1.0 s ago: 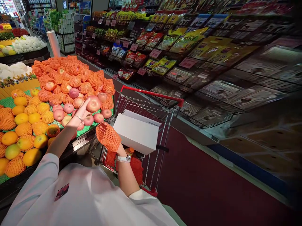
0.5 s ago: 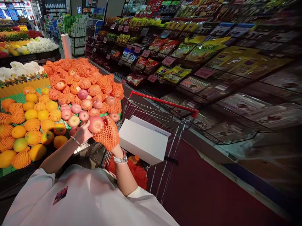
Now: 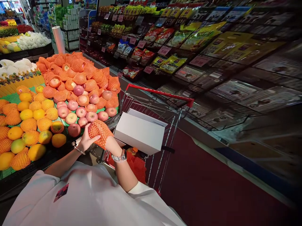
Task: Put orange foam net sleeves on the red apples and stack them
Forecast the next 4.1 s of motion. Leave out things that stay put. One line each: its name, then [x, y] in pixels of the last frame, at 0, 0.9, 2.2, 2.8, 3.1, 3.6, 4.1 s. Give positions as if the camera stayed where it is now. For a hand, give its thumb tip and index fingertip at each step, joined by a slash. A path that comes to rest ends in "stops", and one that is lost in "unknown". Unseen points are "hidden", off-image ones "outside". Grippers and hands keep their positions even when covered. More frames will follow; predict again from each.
red apple: [96, 131] [91, 131] [94, 137] [90, 133] [95, 137] [93, 137] [94, 134]
orange foam net sleeve: [100, 134] [93, 132] [96, 137] [92, 134] [96, 137] [93, 137] [95, 134]
left hand: [98, 134]/[93, 123] [88, 128]/[84, 121] [91, 135]/[89, 124] [89, 133]/[87, 124] [87, 132]/[90, 127] unknown

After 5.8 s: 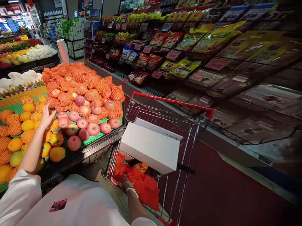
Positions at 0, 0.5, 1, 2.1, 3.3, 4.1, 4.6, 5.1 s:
red and yellow apple: [96, 109] [96, 109] [96, 109] [96, 109] [96, 109] [96, 109] [97, 109] [89, 125]
orange foam net sleeve: hidden hidden hidden [84, 152] [89, 157] [103, 152] [104, 154] [101, 143]
left hand: [56, 111]/[51, 104] [42, 145]/[46, 144] [65, 142]/[68, 140] [83, 151]/[81, 151] [87, 167]/[88, 160] [91, 117]/[89, 119] [107, 111]/[103, 109] [78, 122]/[89, 126]

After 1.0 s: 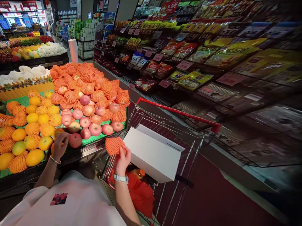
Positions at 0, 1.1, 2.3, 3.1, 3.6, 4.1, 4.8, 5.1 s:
red and yellow apple: [100, 110] [100, 110] [100, 110] [100, 109] [101, 109] [92, 124] [83, 145] [81, 146]
orange foam net sleeve: hidden [85, 148] [89, 154] [104, 151] [104, 152] [102, 143] [94, 150] [92, 150]
left hand: [68, 137]/[71, 136] [85, 147]/[82, 147] [87, 162]/[88, 157] [96, 116]/[93, 117] [112, 112]/[108, 109] [83, 119]/[92, 124] [76, 141]/[82, 139] [76, 146]/[79, 141]

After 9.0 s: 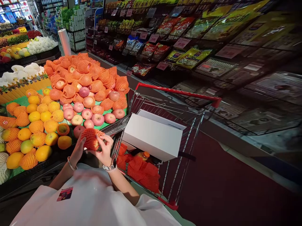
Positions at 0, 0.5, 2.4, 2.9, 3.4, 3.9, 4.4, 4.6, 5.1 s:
red and yellow apple: [91, 140] [97, 139] [70, 102] stops
orange foam net sleeve: [91, 139] [97, 139] [70, 102] stops
orange foam net sleeve: hidden hidden hidden hidden [136, 137] [102, 136] [96, 138] [98, 139] [106, 144]
left hand: [84, 137]/[87, 132] [87, 141]/[84, 130] [67, 118]/[64, 111] [67, 132]/[70, 130] [76, 132]/[79, 130] [96, 139]/[94, 127] [88, 137]/[87, 140] [90, 137]/[89, 138] [93, 141]/[91, 138]
right hand: [89, 147]/[96, 136] [92, 149]/[103, 130] unknown

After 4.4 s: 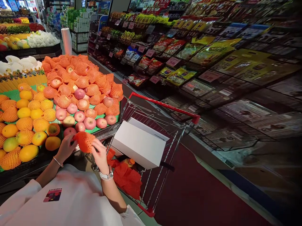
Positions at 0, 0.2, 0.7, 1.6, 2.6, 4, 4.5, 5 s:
orange foam net sleeve: [85, 141] [87, 142] [94, 148] [75, 131] [88, 134] [82, 144] [80, 156] [87, 149]
left hand: [77, 139]/[76, 142] [79, 139]/[79, 140] [82, 143]/[81, 141] [70, 138]/[69, 123] [82, 144]/[81, 130] [78, 151]/[73, 154] [80, 159]/[83, 154] [81, 163]/[88, 150]
right hand: [91, 146]/[87, 146] [88, 148]/[83, 143] [98, 140]/[87, 139] [83, 149]/[77, 146] [92, 144]/[95, 137] [85, 152]/[77, 148] [79, 154]/[76, 147] [87, 140]/[77, 144]

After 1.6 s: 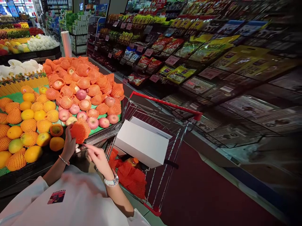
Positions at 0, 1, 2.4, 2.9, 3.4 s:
orange foam net sleeve: [79, 131] [92, 133] [86, 144] [85, 155] [91, 148]
left hand: [74, 138]/[72, 124] [86, 144]/[85, 130] [83, 150]/[78, 153] [86, 158]/[88, 153] [87, 162]/[93, 150]
right hand: [87, 148]/[81, 146] [97, 143]/[99, 136] [89, 151]/[82, 147] [84, 154]/[80, 146] [91, 139]/[82, 144]

